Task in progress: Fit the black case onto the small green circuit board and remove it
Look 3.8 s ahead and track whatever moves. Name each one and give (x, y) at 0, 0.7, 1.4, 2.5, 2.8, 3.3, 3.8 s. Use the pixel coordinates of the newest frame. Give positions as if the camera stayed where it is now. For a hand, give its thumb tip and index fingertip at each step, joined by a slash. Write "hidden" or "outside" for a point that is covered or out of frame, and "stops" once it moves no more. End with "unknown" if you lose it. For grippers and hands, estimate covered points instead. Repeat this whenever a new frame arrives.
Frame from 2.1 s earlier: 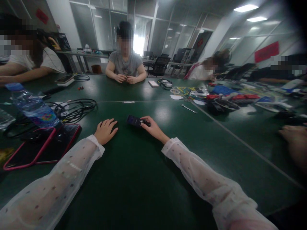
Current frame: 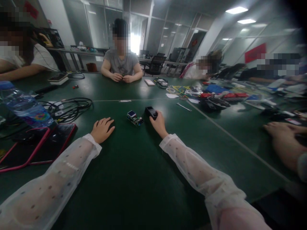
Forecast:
black plastic case: (152, 113) (152, 113) (135, 117) (131, 123) (132, 122) (132, 123) (129, 126)
left hand: (114, 127)/(113, 121) (114, 127)/(114, 121) (114, 127)/(114, 121) (114, 127)/(114, 121) (114, 127)/(114, 121) (118, 126)/(116, 118) (122, 128)/(119, 119)
right hand: (151, 117)/(155, 110) (151, 117)/(155, 109) (138, 123)/(139, 112) (135, 130)/(133, 119) (135, 129)/(134, 118) (136, 129)/(135, 119) (133, 134)/(131, 122)

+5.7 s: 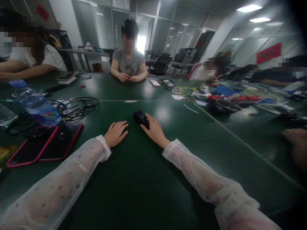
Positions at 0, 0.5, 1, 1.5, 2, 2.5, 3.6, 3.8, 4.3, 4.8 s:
black plastic case: (141, 119) (141, 119) (158, 113) (154, 114) (155, 115) (156, 116) (156, 116) (156, 115) (142, 115) (140, 119)
right hand: (142, 126)/(145, 114) (142, 126)/(143, 114) (157, 118)/(162, 111) (155, 120)/(159, 111) (154, 120)/(159, 111) (155, 119)/(160, 110) (156, 119)/(159, 110) (157, 121)/(162, 113) (146, 124)/(148, 113) (143, 127)/(144, 117)

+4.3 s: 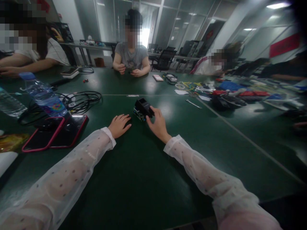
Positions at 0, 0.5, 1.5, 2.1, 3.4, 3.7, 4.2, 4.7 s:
black plastic case: (144, 108) (142, 112) (142, 115) (142, 115) (140, 119) (140, 120) (140, 120) (145, 114)
small green circuit board: (139, 114) hidden hidden (138, 119) (140, 122) (140, 123) (140, 123) hidden
right hand: (149, 117)/(150, 106) (146, 120)/(146, 110) (147, 120)/(146, 111) (144, 120)/(146, 112) (147, 122)/(143, 117) (146, 123)/(142, 117) (146, 125)/(143, 117) (150, 120)/(149, 110)

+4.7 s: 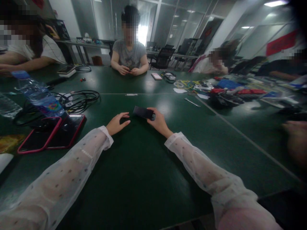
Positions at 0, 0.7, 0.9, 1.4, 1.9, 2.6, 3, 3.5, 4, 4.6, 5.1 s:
black plastic case: (143, 113) (143, 111) (143, 112) (144, 111) (161, 102) (159, 108) (158, 108) (158, 107) (159, 108) (146, 106) (142, 113)
right hand: (149, 119)/(147, 109) (144, 121)/(141, 113) (146, 119)/(146, 108) (146, 118)/(149, 107) (160, 109)/(167, 100) (159, 111)/(164, 106) (157, 110)/(159, 105) (149, 117)/(149, 112) (159, 112)/(163, 105) (151, 115)/(152, 104) (146, 121)/(145, 109)

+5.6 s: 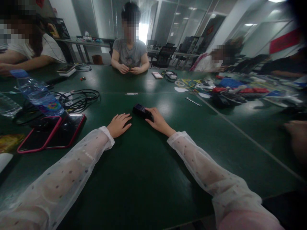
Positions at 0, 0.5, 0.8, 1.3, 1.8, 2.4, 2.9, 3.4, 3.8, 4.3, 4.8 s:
black plastic case: (142, 113) (144, 111) (146, 110) (148, 109) (147, 110) (147, 113) (145, 113) (145, 113) (145, 114) (146, 113) (150, 109)
right hand: (147, 120)/(145, 109) (148, 117)/(147, 107) (150, 115)/(150, 108) (148, 115)/(152, 105) (150, 116)/(151, 107) (149, 118)/(149, 109) (151, 113)/(149, 110) (151, 113)/(148, 111) (149, 117)/(146, 112) (149, 119)/(148, 110) (154, 117)/(152, 106)

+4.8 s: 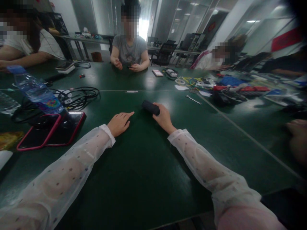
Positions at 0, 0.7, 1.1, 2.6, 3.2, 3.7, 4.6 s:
black plastic case: (151, 107) (143, 109) (145, 109) (144, 111) (146, 110) (147, 106) (158, 106)
right hand: (155, 115)/(152, 104) (146, 118)/(144, 109) (146, 117)/(150, 103) (148, 117)/(148, 108) (148, 116)/(150, 109) (149, 113)/(153, 106) (156, 112)/(163, 105)

